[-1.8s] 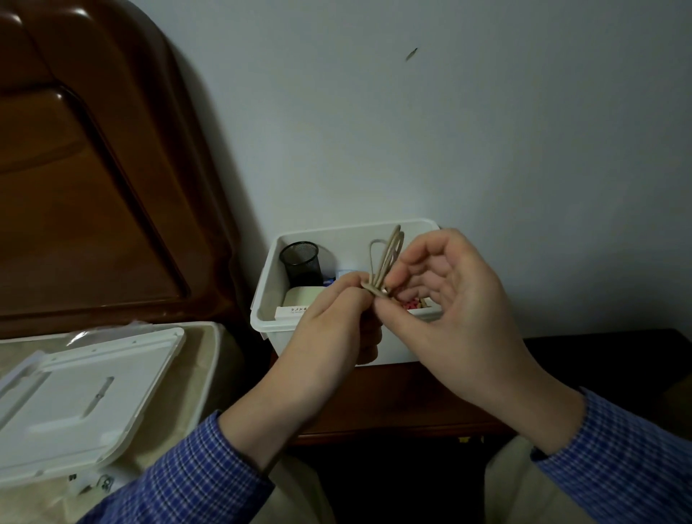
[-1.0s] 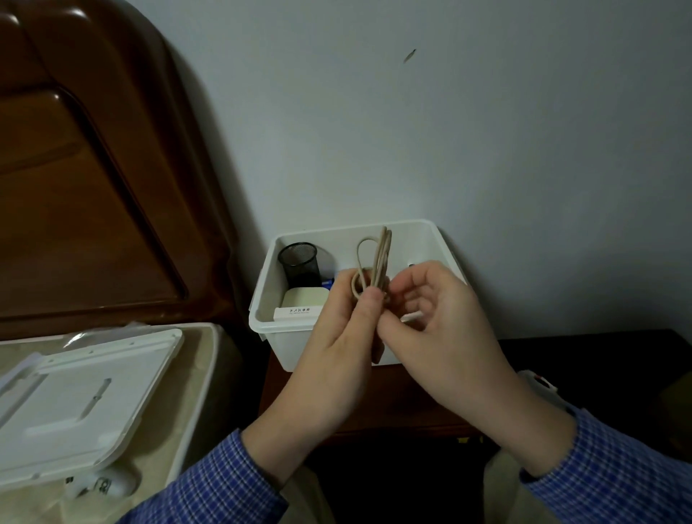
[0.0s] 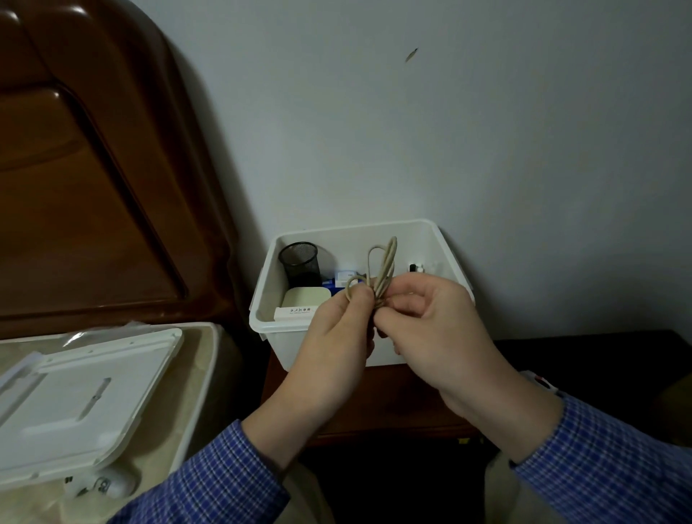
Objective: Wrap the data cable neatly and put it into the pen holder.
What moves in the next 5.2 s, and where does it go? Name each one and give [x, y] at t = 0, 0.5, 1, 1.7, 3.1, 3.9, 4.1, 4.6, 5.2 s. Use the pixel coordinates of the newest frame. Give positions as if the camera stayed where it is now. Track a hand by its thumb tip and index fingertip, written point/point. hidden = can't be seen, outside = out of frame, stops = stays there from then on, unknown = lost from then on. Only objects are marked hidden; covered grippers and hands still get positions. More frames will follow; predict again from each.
beige data cable: [377, 279] [379, 276] [362, 247] [363, 258] [307, 251] [356, 224] [373, 242] [394, 249] [398, 224]
black mesh pen holder: [301, 265] [301, 265] [301, 265] [301, 265] [299, 254] [360, 235] [375, 246] [393, 252] [397, 228]
left hand: [362, 285]/[381, 306] [365, 283]/[355, 309] [349, 256]/[365, 281] [350, 252]/[360, 284] [313, 263]/[308, 262] [349, 234]/[350, 234] [351, 240]/[351, 223] [359, 252]/[360, 261] [380, 298]/[385, 287]
right hand: [374, 311]/[364, 297] [381, 325]/[378, 329] [365, 291]/[373, 316] [369, 223]/[370, 217] [302, 248]/[303, 243] [375, 229]/[371, 223] [387, 239]/[389, 236] [402, 242]/[406, 240] [409, 218]/[415, 218]

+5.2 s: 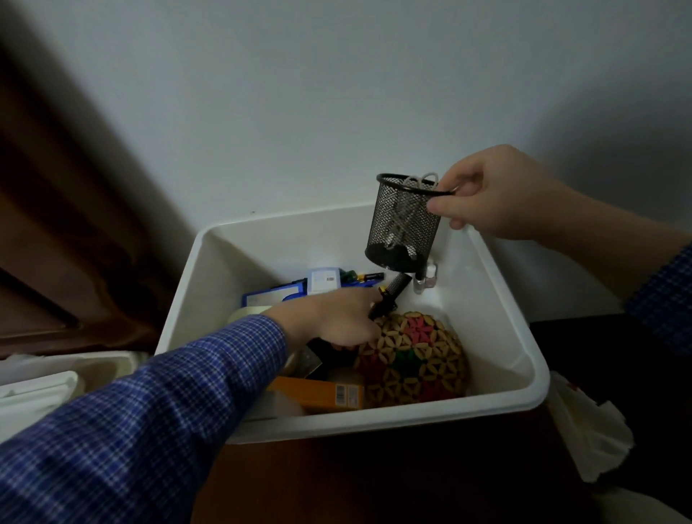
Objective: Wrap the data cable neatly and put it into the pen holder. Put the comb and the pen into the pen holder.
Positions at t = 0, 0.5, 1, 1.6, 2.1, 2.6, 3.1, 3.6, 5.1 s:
beige data cable: [405, 214] [411, 299] [432, 349] stops
black mesh pen holder: [404, 224] [412, 323] [442, 363] stops
black comb: [390, 296] [390, 296] [390, 296] [371, 318] [353, 263] [440, 306] hidden hidden hidden
blue pen: [327, 288] [327, 288] [327, 288] [327, 288] [327, 288] [327, 288] [327, 288] hidden [392, 274]
blue pen: hidden [359, 288] [359, 288] [359, 288] [359, 288] [359, 288] [359, 288] [350, 291] [494, 320]
left hand: [374, 328]/[381, 301] [349, 333]/[351, 314] [336, 333]/[348, 324] [338, 345]/[324, 344] [327, 331]/[318, 327] [334, 389]/[337, 366] [288, 282]/[288, 281] [314, 279]/[320, 269] [413, 298]/[409, 298]
right hand: [425, 204]/[437, 204] [438, 317]/[435, 314] [471, 295]/[450, 322] [383, 302]/[381, 297] [364, 264]/[360, 259] [430, 326]/[439, 332] [429, 263]/[409, 269] [360, 283]/[353, 283] [530, 304]/[519, 292]

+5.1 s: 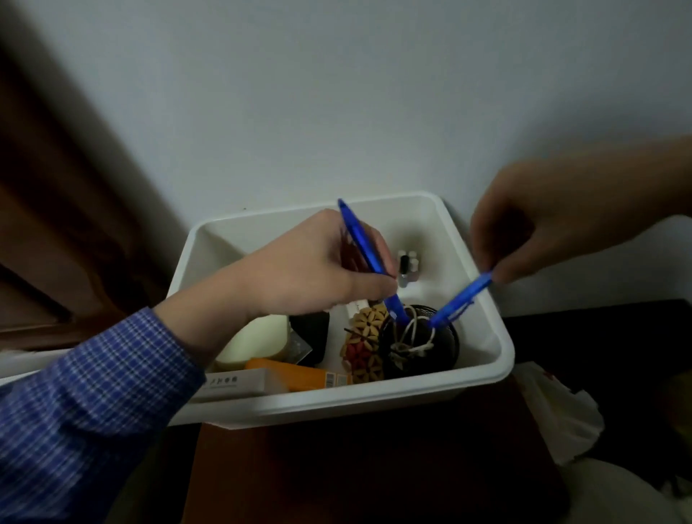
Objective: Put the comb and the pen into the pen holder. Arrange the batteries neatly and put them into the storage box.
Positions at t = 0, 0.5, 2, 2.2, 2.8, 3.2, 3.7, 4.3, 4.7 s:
blue pen: [373, 260] [417, 338] hidden hidden [396, 356] [396, 356] hidden hidden hidden
blue pen: [462, 299] [445, 332] hidden hidden [421, 362] [421, 362] hidden hidden hidden
green patterned pen: [322, 273] [322, 273] [307, 289] [296, 275] [453, 316] hidden hidden hidden hidden
white charger plug: [355, 306] [355, 306] [355, 306] [355, 306] [355, 306] [355, 306] [355, 306] [343, 310] [339, 309]
left hand: [392, 282]/[388, 281] [426, 359]/[406, 361] [295, 301]/[275, 302] [277, 290]/[273, 300] [395, 310]/[400, 307] [370, 319]/[380, 318] [313, 308]/[308, 317] [309, 305]/[298, 309] [310, 315]/[305, 315]
right hand: [492, 284]/[482, 274] [458, 323]/[437, 332] [327, 288]/[336, 293] [321, 273]/[324, 283] [442, 344]/[442, 318] [439, 288]/[435, 300] [380, 290]/[377, 291] [346, 301]/[367, 295] [335, 316]/[355, 301]

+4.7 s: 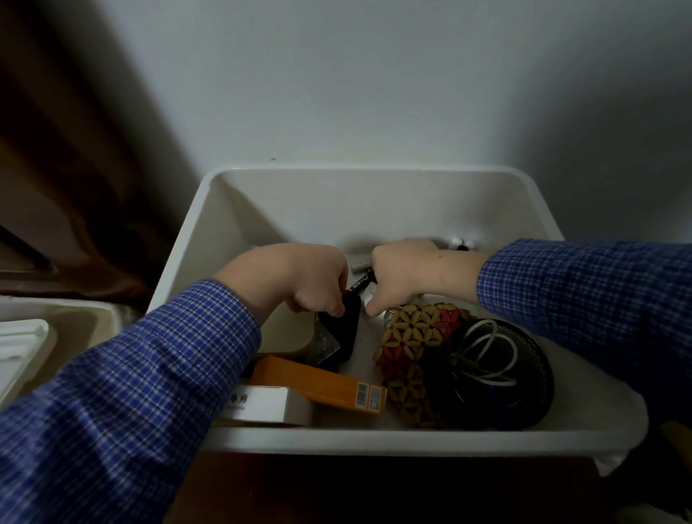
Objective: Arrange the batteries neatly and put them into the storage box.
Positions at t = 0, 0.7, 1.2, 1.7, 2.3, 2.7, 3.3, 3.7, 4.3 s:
white charger plug: [374, 300] [405, 359] stops
black and gold battery: hidden hidden hidden [382, 236] [371, 200] [349, 204] [345, 193] [341, 230] [327, 216]
black and gold battery: [415, 283] [415, 283] [415, 283] [415, 283] hidden hidden [367, 199] [353, 202] [332, 207]
black and gold battery: hidden hidden hidden [374, 274] [374, 274] [374, 274] [374, 274] [374, 274] [379, 303]
left hand: [341, 305]/[333, 303] [351, 308]/[345, 300] [363, 281]/[360, 286] [365, 251]/[370, 249] [366, 174]/[371, 184] [363, 169]/[364, 178] [343, 194]/[365, 189] [352, 191]/[361, 200] [344, 197]/[346, 200]
right hand: [367, 308]/[395, 293] [404, 317]/[409, 312] [394, 303]/[402, 285] [380, 254]/[382, 236] [411, 273]/[412, 271] [418, 273]/[401, 265] [366, 215]/[374, 200] [361, 204]/[362, 214] [400, 299]/[384, 294]

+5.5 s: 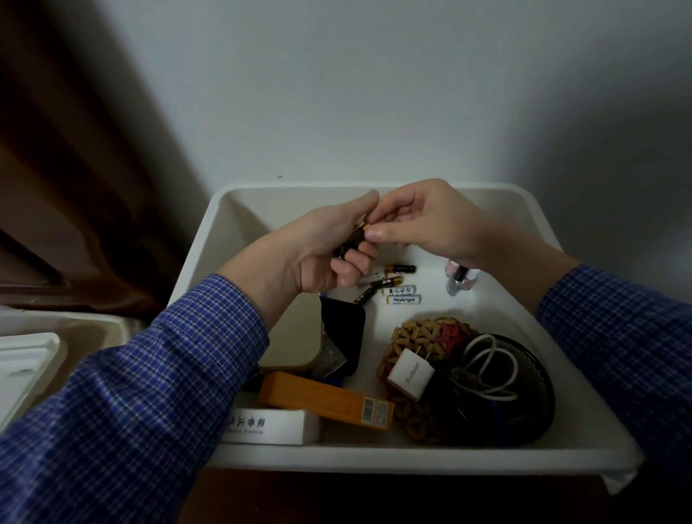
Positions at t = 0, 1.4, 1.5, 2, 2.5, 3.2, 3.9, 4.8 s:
black and gold battery: [343, 250] [330, 234] [328, 231] hidden hidden hidden hidden hidden
black and gold battery: [356, 238] [340, 225] [337, 225] hidden hidden hidden hidden hidden
white battery: [403, 299] [402, 300] [394, 286] [361, 251] [364, 262] [334, 217] [338, 219] [352, 237]
white battery: [399, 291] [402, 293] [395, 273] [382, 237] [360, 240] [325, 220] [325, 220] [338, 237]
black and gold battery: [387, 282] [387, 282] [387, 282] [387, 282] [387, 282] [387, 282] [383, 296] [377, 220]
black and gold battery: [400, 268] [400, 268] [400, 268] [400, 268] [400, 268] [393, 278] [388, 287] [392, 215]
left hand: [383, 198]/[380, 238] [354, 190]/[355, 217] [338, 190]/[354, 218] [357, 208]/[393, 243] [368, 223]/[385, 243] [339, 182]/[355, 208] [341, 208]/[355, 209] [351, 202]/[373, 228]
right hand: [367, 235]/[367, 228] [406, 300]/[407, 301] [385, 280]/[386, 271] [356, 241]/[365, 237] [363, 225]/[365, 218] [400, 268]/[386, 260] [389, 305]/[401, 296] [382, 237]/[370, 219]

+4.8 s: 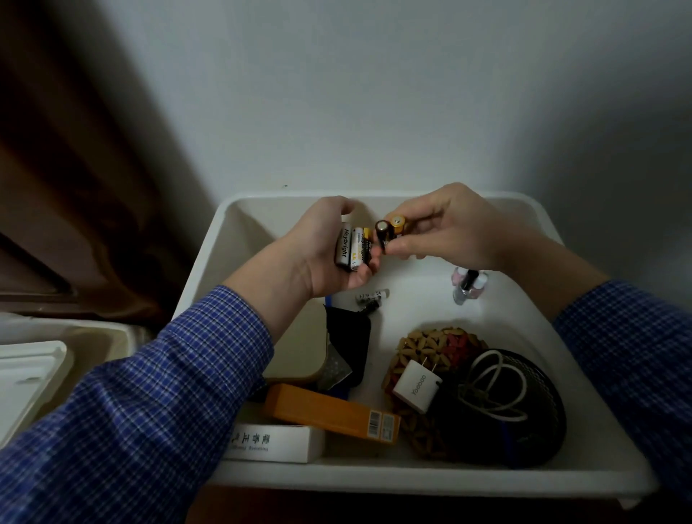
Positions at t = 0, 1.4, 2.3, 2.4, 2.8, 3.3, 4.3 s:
black and gold battery: [398, 226] [395, 183] [356, 251] [354, 257] hidden hidden hidden
left hand: [357, 211]/[379, 238] [361, 210]/[390, 240] [383, 172]/[401, 226] [383, 179]/[393, 218] [381, 205]/[381, 218] [383, 208]/[384, 211] [379, 210]/[379, 208]
right hand: [388, 247]/[376, 229] [393, 201]/[376, 190] [365, 216]/[382, 196] [359, 259]/[373, 205] [347, 260]/[367, 185] [357, 271]/[366, 177] [363, 233]/[364, 189]

